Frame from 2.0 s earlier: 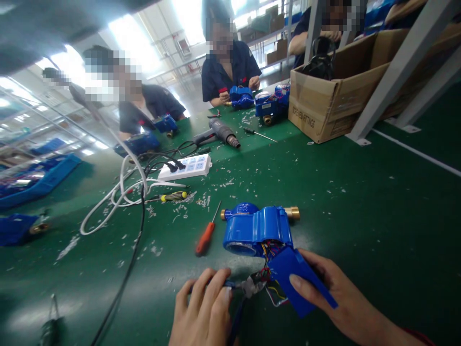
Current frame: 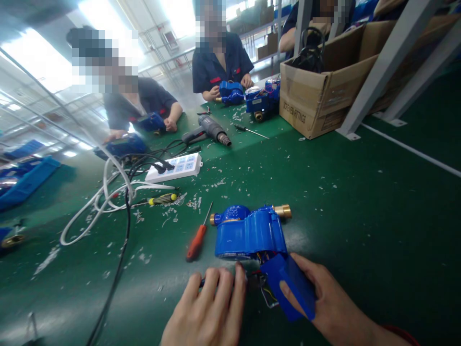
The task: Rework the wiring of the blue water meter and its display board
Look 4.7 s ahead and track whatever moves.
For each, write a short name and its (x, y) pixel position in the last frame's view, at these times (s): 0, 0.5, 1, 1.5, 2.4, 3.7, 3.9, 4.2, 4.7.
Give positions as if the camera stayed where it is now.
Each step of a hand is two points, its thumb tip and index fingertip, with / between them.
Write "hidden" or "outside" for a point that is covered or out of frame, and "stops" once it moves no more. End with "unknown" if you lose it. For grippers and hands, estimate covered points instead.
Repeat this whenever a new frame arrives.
blue-handled cutting pliers: (249, 281) (247, 276) (248, 269) (251, 272) stops
left hand: (230, 299)/(242, 271) (223, 283)/(241, 261) (224, 275)/(242, 257) (233, 272)/(243, 255) (232, 276)/(241, 258) (234, 276)/(241, 263) (235, 276)/(241, 262) (236, 279)/(238, 270) (234, 274)/(236, 266)
right hand: (282, 290)/(275, 281) (284, 280)/(279, 259) (286, 280)/(281, 253) (286, 279)/(282, 252) (287, 278)/(282, 251) (285, 286)/(280, 280) (285, 288)/(274, 267) (284, 285)/(275, 266) (282, 280)/(272, 260)

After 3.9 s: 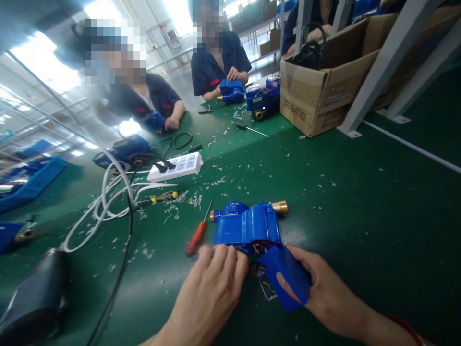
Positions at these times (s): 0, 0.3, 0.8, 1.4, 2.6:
right hand: (280, 281)/(269, 262) (279, 279)/(271, 260) (276, 274)/(269, 255) (277, 278)/(278, 279) (277, 290)/(274, 260)

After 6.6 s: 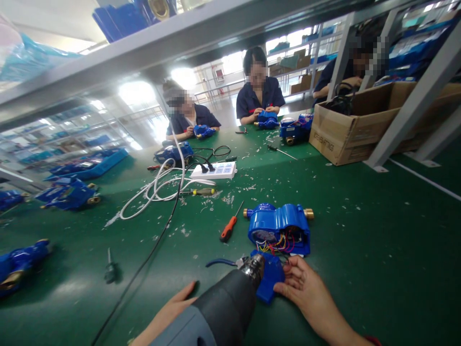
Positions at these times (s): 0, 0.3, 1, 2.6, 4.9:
display board in blue casing: (269, 275) (270, 275) (281, 287) (289, 256) (299, 255)
orange-handled screwdriver: (230, 226) (230, 226) (230, 226) (233, 214) hidden
dark gray heat gun: hidden hidden (192, 263) (191, 239) (191, 239)
right hand: (274, 285)/(286, 268) (274, 286)/(287, 271) (296, 277)/(290, 270) (299, 243)/(294, 238) (310, 242)/(301, 243)

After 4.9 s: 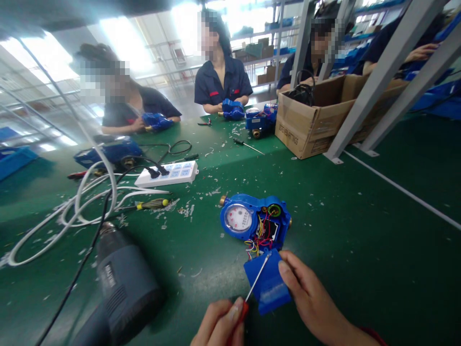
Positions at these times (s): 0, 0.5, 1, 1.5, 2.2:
display board in blue casing: (268, 281) (259, 279) (250, 277) (240, 274) (252, 274)
orange-handled screwdriver: hidden (210, 251) (212, 236) stops

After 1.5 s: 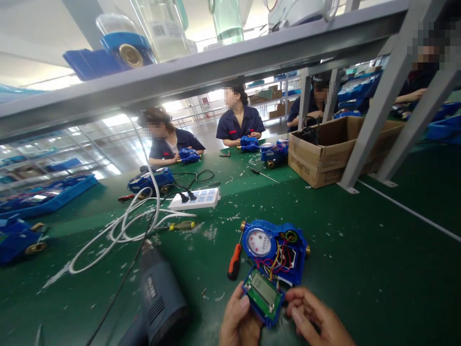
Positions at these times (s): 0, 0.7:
display board in blue casing: (263, 296) (274, 298)
left hand: (246, 295)/(254, 279) (270, 316)/(274, 290)

